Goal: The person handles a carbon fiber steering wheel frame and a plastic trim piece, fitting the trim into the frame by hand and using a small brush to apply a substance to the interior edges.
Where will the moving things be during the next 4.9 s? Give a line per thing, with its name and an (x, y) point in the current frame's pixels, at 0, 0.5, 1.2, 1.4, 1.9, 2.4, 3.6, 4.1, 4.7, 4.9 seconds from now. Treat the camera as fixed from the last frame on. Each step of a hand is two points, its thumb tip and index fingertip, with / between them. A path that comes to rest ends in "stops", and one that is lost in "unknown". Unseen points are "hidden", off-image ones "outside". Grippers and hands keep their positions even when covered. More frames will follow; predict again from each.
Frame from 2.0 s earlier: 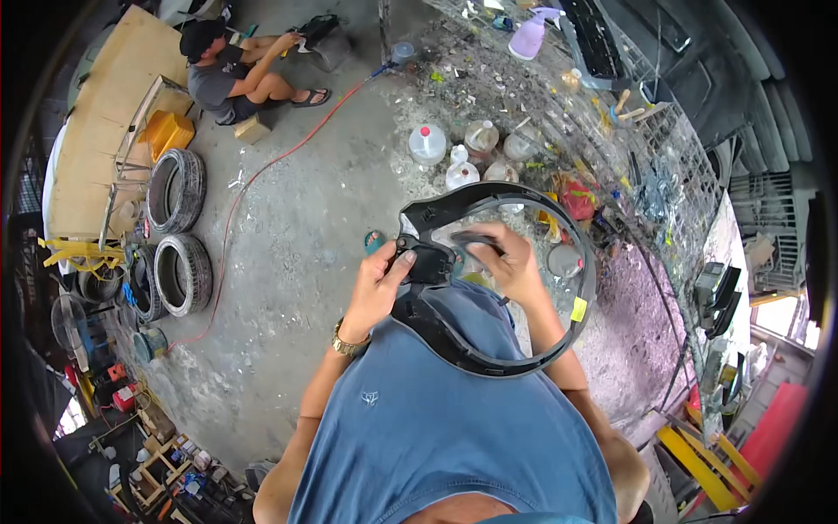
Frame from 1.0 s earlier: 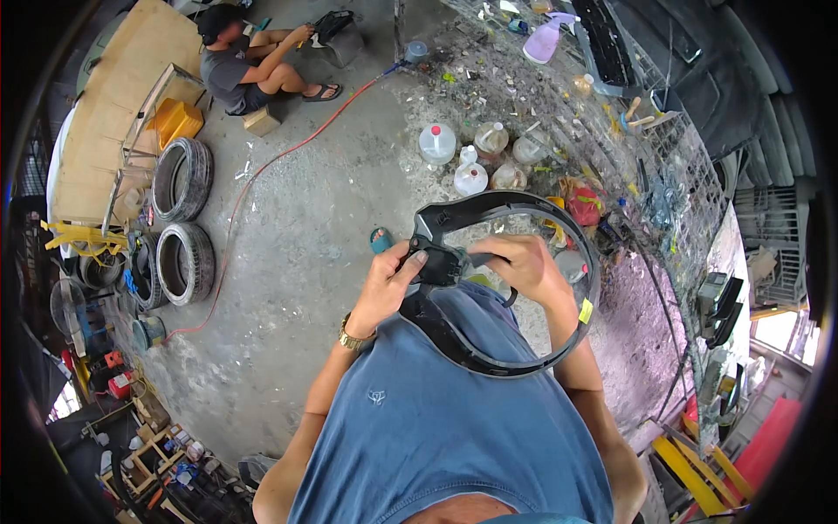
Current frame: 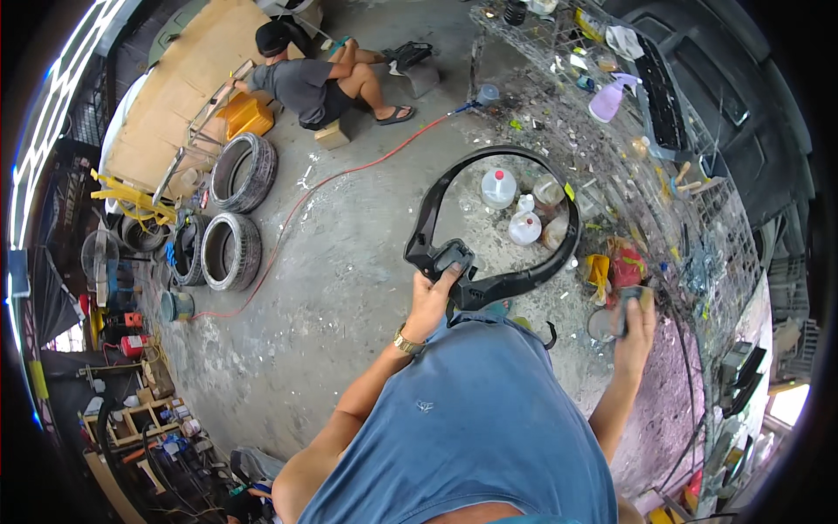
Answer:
black carbon fiber ring-shaped frame: (450, 258) (462, 257) (470, 268) (473, 267) (491, 281) (528, 328) (645, 486) (660, 508) outside outside
small folded gray sandpaper piece: (627, 308) (531, 281) (505, 304) (511, 314) (496, 350) (528, 409) outside outside outside outside
left hand: (458, 262)/(460, 259) (466, 265)/(471, 261) (472, 279)/(474, 273) (474, 276)/(475, 275) (491, 290)/(492, 289) (523, 337)/(527, 333) (641, 489)/(640, 487) (658, 510)/(656, 508) outside outside
right hand: (626, 298)/(625, 288) (534, 272)/(528, 248) (507, 308)/(525, 305) (505, 327)/(518, 323) (491, 367)/(502, 351) (514, 415)/(541, 398) outside outside outside outside

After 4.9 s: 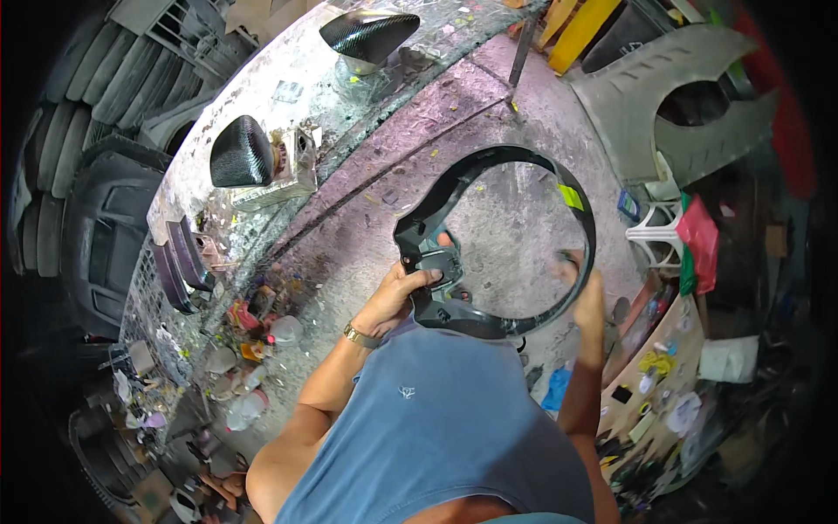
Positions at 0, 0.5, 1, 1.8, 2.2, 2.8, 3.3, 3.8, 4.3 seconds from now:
black carbon fiber ring-shaped frame: (440, 265) (466, 193) (466, 140) (476, 131) (481, 126) (486, 125) (487, 124) (492, 124) (495, 129)
small folded gray sandpaper piece: (568, 263) (475, 161) (458, 108) (461, 93) (471, 91) (471, 85) (497, 82) (495, 80) (497, 94)
left hand: (440, 273)/(446, 254) (463, 193)/(472, 186) (463, 139)/(464, 132) (473, 132)/(474, 129) (479, 128)/(478, 124) (486, 125)/(483, 121) (487, 123)/(487, 121) (488, 126)/(491, 122) (491, 131)/(492, 127)
right hand: (566, 267)/(562, 256) (488, 165)/(477, 151) (473, 110)/(463, 106) (478, 91)/(472, 90) (483, 93)/(477, 91) (482, 83)/(471, 80) (506, 79)/(494, 75) (494, 90)/(485, 77) (493, 108)/(484, 101)

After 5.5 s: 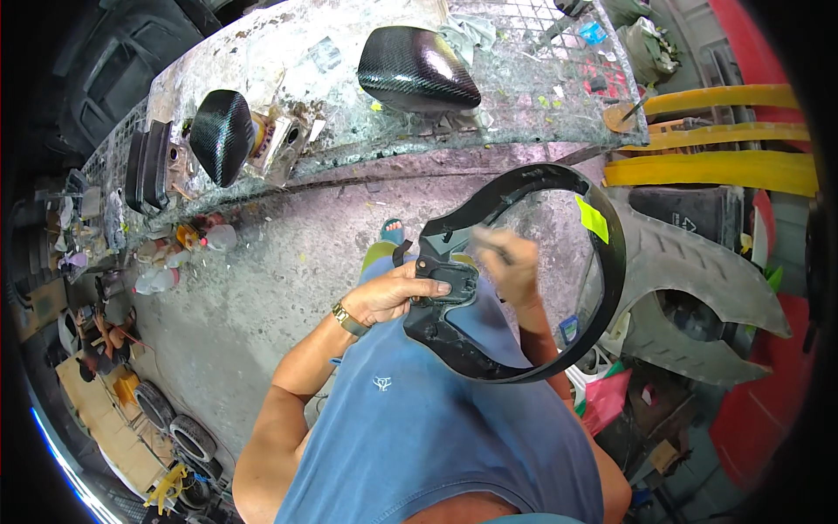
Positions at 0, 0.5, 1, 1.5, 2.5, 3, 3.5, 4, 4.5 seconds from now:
black carbon fiber ring-shaped frame: (454, 283) (468, 272) (469, 277) (469, 280) (410, 256) (382, 265) (370, 274) (358, 272) (343, 300)
small folded gray sandpaper piece: (487, 246) (496, 242) (524, 228) (511, 239) (493, 242) (453, 266) (469, 234) (423, 216) (425, 247)
left hand: (444, 287)/(459, 269) (459, 275)/(476, 257) (464, 279)/(477, 261) (463, 283)/(476, 268) (404, 250)/(424, 253) (377, 266)/(406, 268) (371, 259)/(379, 286) (375, 269)/(362, 296) (374, 309)/(364, 328)
right hand: (473, 248)/(471, 231) (495, 237)/(489, 219) (509, 233)/(510, 216) (490, 242)/(491, 225) (491, 249)/(485, 207) (461, 278)/(435, 239) (458, 247)/(450, 209) (433, 242)/(378, 206) (417, 259)/(355, 263)

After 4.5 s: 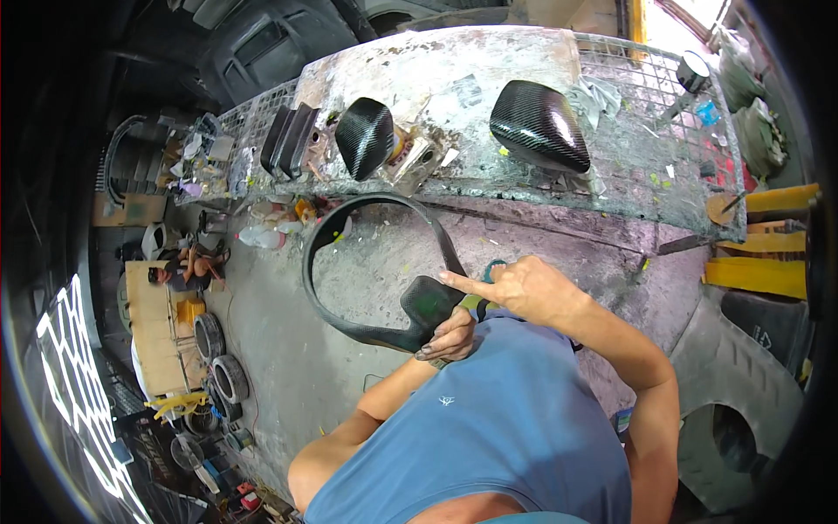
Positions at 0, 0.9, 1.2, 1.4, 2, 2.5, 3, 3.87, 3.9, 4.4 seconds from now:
black carbon fiber ring-shaped frame: (427, 301) (461, 342) (458, 332) (451, 329) (407, 296) (437, 295) (447, 307) (447, 254) (448, 256) (495, 310)
small folded gray sandpaper piece: (510, 281) (498, 327) (493, 317) (484, 310) (481, 274) (531, 243) (567, 243) (560, 210) (561, 213) (555, 248)
left hand: (449, 318)/(435, 331) (457, 346)/(482, 354) (458, 331)/(478, 330) (445, 315)/(469, 314) (426, 292)/(440, 293) (459, 287)/(467, 284) (482, 292)/(492, 278) (481, 259)/(488, 256) (481, 262)/(488, 258) (482, 287)/(494, 283)
right hand: (500, 290)/(448, 274) (507, 321)/(458, 315) (509, 312)/(457, 305) (503, 306)/(450, 297) (485, 280)/(456, 260) (524, 251)/(512, 239) (563, 251)/(548, 240) (559, 219)/(554, 211) (558, 224)/(555, 217) (548, 253)/(548, 247)

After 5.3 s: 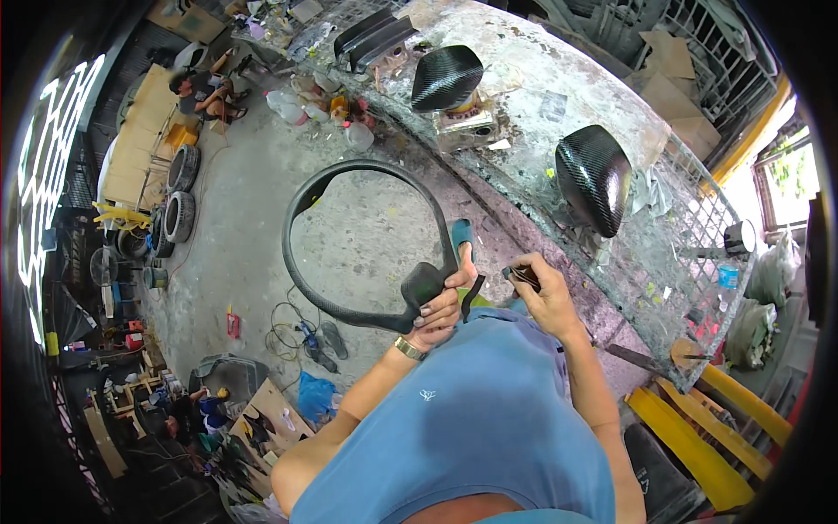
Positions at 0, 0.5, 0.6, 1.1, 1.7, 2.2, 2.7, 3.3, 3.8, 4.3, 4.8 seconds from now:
black carbon fiber ring-shaped frame: (422, 286) (393, 303) (393, 301) (405, 293) (424, 300) (438, 296) (453, 299) (459, 291) (463, 296) (470, 295) (503, 300)
small folded gray sandpaper piece: (521, 275) (491, 261) (484, 265) (477, 273) (487, 268) (499, 274) (518, 254) (510, 294) (519, 297) (549, 251) (547, 266)
left hand: (447, 287)/(448, 283) (432, 277)/(422, 294) (430, 283)/(421, 298) (440, 292)/(432, 292) (453, 277)/(457, 312) (432, 265)/(467, 311) (438, 256)/(500, 304) (432, 253)/(501, 310) (434, 255)/(497, 316) (458, 261)/(499, 301) (497, 286)/(498, 277)
right hand: (516, 281)/(516, 268) (498, 272)/(487, 255) (484, 273)/(477, 259) (471, 273)/(469, 269) (481, 257)/(474, 254) (494, 262)/(488, 260) (517, 254)/(512, 243) (520, 306)/(510, 290) (530, 304)/(521, 287) (548, 261)/(539, 241) (538, 264)/(542, 253)

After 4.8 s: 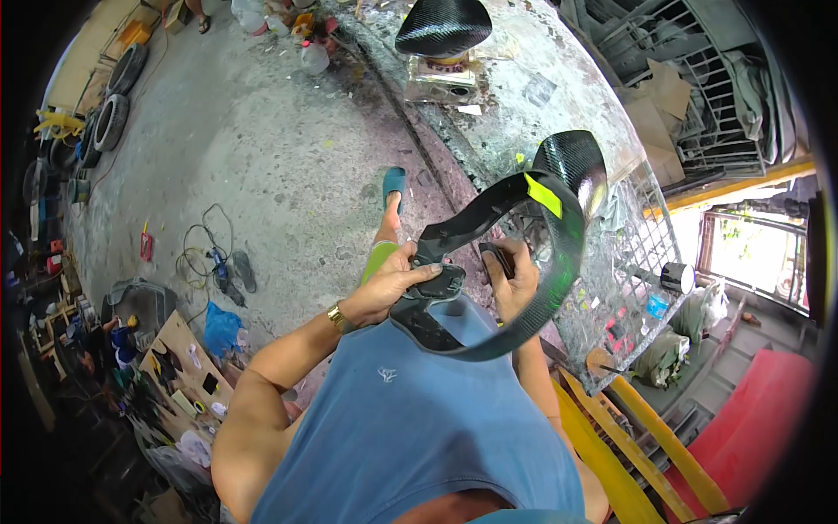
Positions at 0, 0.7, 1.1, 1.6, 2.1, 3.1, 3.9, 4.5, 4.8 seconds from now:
black carbon fiber ring-shaped frame: (441, 280) (451, 288) (456, 289) (464, 288) (473, 279) (471, 285) (476, 285) (482, 274) (487, 278)
small folded gray sandpaper piece: (498, 258) (471, 265) (477, 268) (512, 257) (508, 260) (497, 266) (504, 259) (537, 257) (520, 255)
left hand: (438, 266)/(439, 253) (446, 276)/(446, 259) (454, 275)/(453, 253) (463, 276)/(463, 250) (474, 267)/(468, 225) (475, 277)/(477, 243) (477, 266)/(478, 236) (480, 260)/(483, 246) (486, 261)/(488, 244)
right hand: (488, 253)/(495, 242) (469, 265)/(468, 255) (476, 262)/(473, 252) (496, 260)/(492, 250) (499, 258)/(499, 249) (496, 263)/(493, 251) (497, 254)/(497, 246) (521, 252)/(526, 241) (505, 253)/(508, 244)

